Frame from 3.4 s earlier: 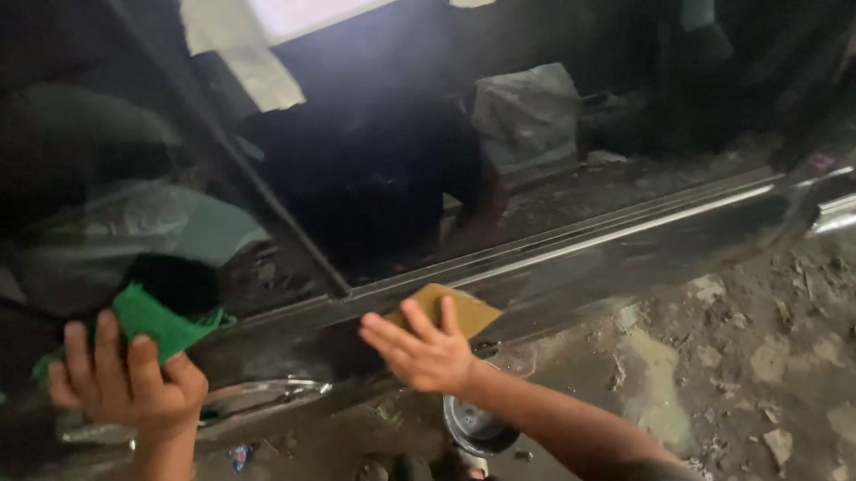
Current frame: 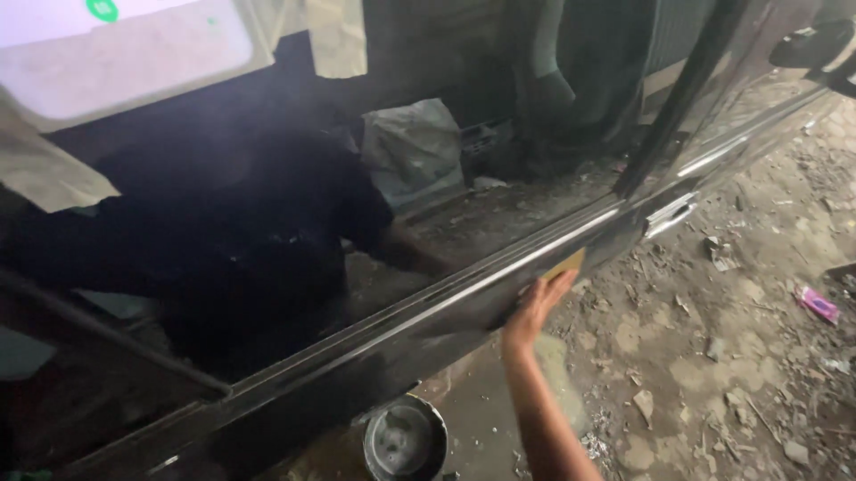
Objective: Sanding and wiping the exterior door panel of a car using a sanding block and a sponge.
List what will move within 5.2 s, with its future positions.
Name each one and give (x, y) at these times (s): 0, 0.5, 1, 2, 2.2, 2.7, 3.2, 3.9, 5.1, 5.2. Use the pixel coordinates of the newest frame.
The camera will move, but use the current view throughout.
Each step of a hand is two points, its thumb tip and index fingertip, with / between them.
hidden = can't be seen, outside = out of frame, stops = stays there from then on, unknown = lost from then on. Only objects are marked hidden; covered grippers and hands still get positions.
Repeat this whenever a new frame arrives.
tan sandpaper sheet: (559, 274) (547, 258) (354, 350) (201, 454) (212, 455) (197, 462) outside (278, 432) (360, 366) (382, 356)
right hand: (548, 277)/(576, 265) (536, 264)/(563, 251) (306, 425)/(308, 375) outside (267, 478)/(222, 471) outside outside (299, 455)/(245, 480) (363, 355)/(325, 365) (352, 385)/(358, 357)

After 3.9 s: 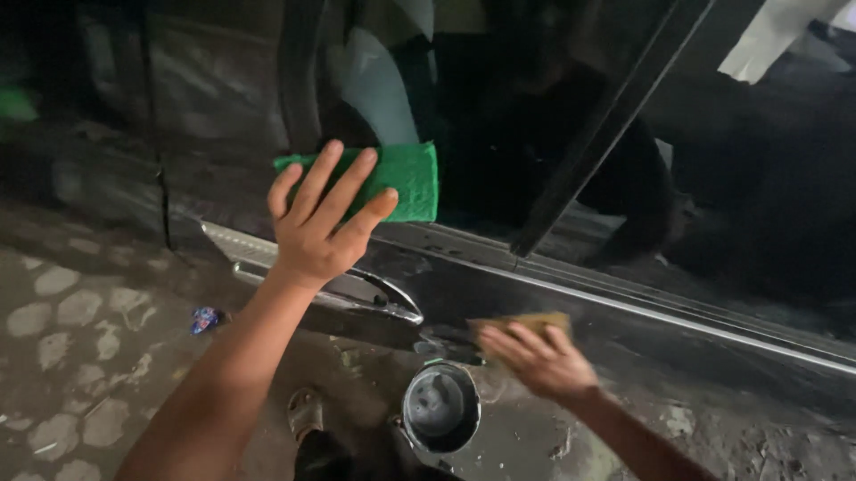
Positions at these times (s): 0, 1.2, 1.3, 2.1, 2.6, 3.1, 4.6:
green cloth sponge: (366, 183) (393, 180) (400, 174) (421, 174) (412, 175) (390, 181) hidden
tan sandpaper sheet: (522, 334) (654, 352) (677, 362) (687, 342) (735, 364) (770, 383) (729, 380)
left hand: (392, 196)/(396, 190) (393, 205)/(415, 188) (400, 207)/(419, 186) (423, 196)/(440, 179) (402, 201)/(426, 177) (390, 225)/(384, 191) unknown
right hand: (515, 361)/(484, 342) (652, 346)/(636, 328) (620, 357)/(663, 345) (655, 333)/(711, 341) (704, 354)/(758, 368) (743, 378)/(796, 393) (729, 373)/(774, 394)

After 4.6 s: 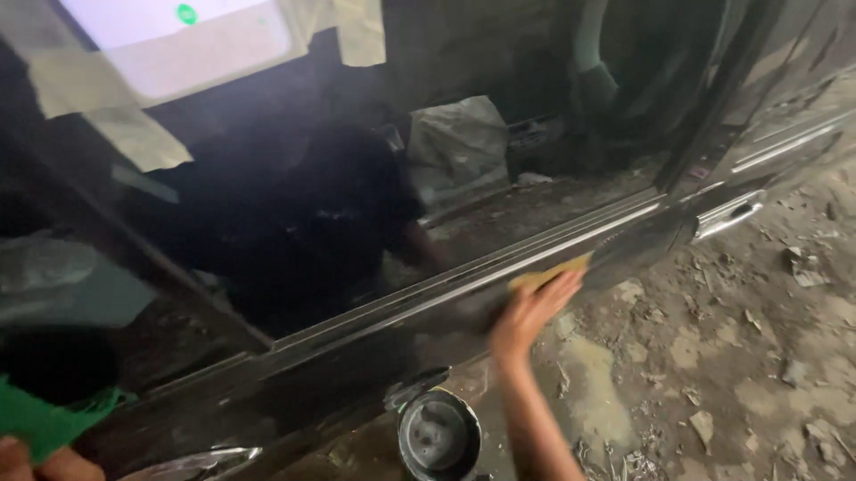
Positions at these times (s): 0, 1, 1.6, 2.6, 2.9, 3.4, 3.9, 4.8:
tan sandpaper sheet: (552, 277) (553, 276) (581, 265) (618, 261) (620, 257) (586, 279) (566, 276) (626, 235)
right hand: (547, 272)/(585, 262) (546, 278)/(590, 262) (565, 277)/(605, 258) (603, 268)/(636, 262) (615, 265)/(640, 260) (577, 281)/(613, 271) (546, 282)/(591, 267) (600, 244)/(619, 232)

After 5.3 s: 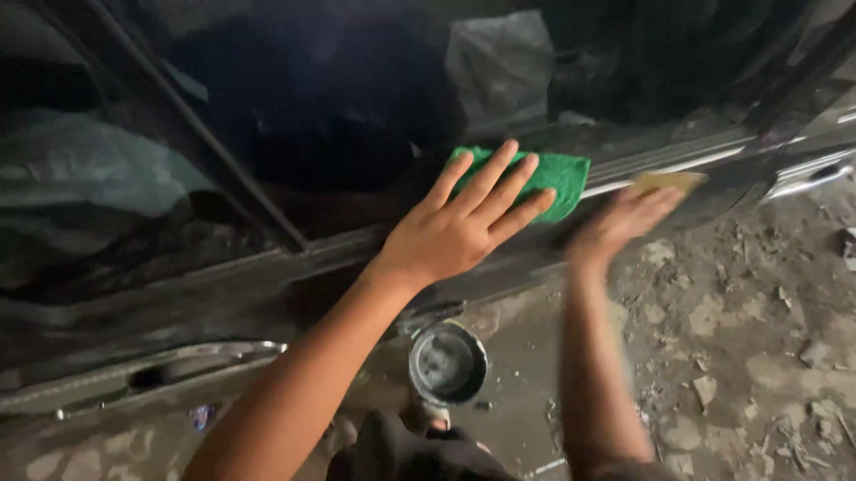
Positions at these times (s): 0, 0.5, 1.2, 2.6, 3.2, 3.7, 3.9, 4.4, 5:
green cloth sponge: (524, 183) (305, 222) outside outside outside outside outside outside outside
tan sandpaper sheet: (665, 187) (630, 205) (403, 296) (346, 316) (396, 300) (439, 293) (367, 309) (412, 299) (421, 303)
left hand: (514, 217)/(552, 188) (333, 235)/(340, 225) (38, 237)/(5, 239) (31, 227)/outside (8, 247)/outside (11, 241)/outside (9, 236)/outside (26, 234)/(1, 226) (29, 228)/outside
right hand: (626, 195)/(669, 192) (603, 210)/(647, 206) (367, 353)/(372, 309) (366, 335)/(316, 344) (400, 331)/(360, 327) (448, 316)/(409, 311) (384, 333)/(341, 325) (415, 326)/(383, 311) (432, 326)/(393, 320)

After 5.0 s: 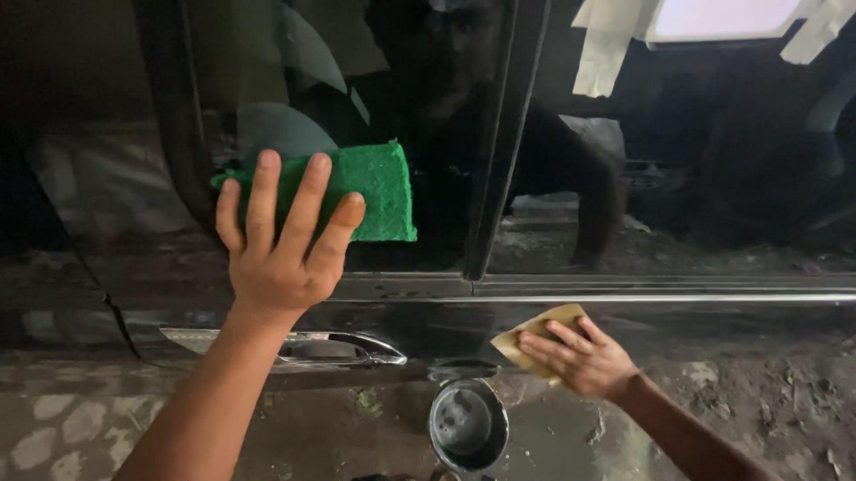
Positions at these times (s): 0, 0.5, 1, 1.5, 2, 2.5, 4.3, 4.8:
green cloth sponge: (326, 195) (322, 195) (319, 189) (300, 192) (298, 196) (287, 196) hidden hidden
tan sandpaper sheet: (542, 341) (524, 341) (445, 335) (410, 336) (409, 339) (380, 339) (798, 337) (843, 392)
left hand: (355, 198)/(357, 193) (343, 214)/(352, 195) (354, 226)/(350, 189) (339, 215)/(334, 187) (343, 195)/(322, 188) (330, 200)/(312, 194) unknown
right hand: (544, 366)/(516, 348) (525, 370)/(495, 345) (475, 358)/(432, 339) (439, 355)/(402, 334) (432, 361)/(395, 342) (400, 360)/(368, 338) (759, 321)/(821, 330) (777, 367)/(852, 381)

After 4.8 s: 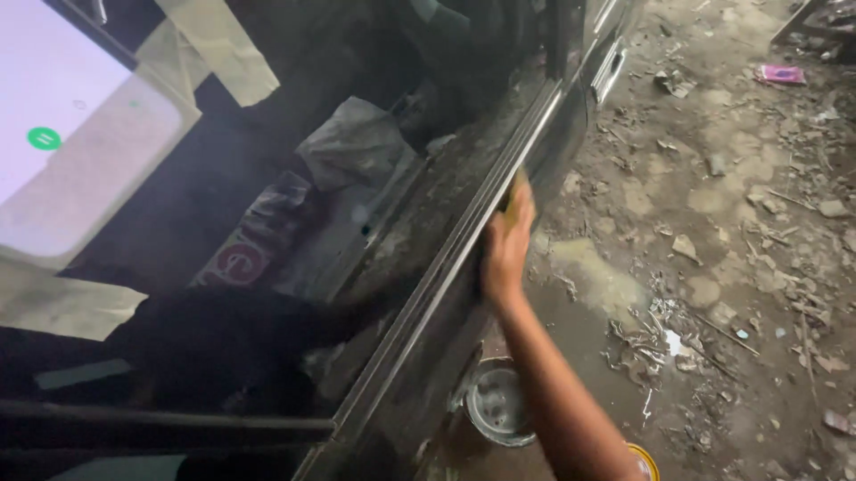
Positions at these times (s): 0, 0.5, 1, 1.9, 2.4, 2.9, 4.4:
tan sandpaper sheet: (515, 202) (518, 240) (500, 303) (474, 347) (485, 336) (487, 298) hidden
right hand: (482, 229)/(513, 189) (486, 256)/(517, 228) (461, 336)/(491, 292) (438, 379)/(475, 335) (453, 365)/(486, 319) (454, 305)/(494, 265) (499, 285)/(496, 265)

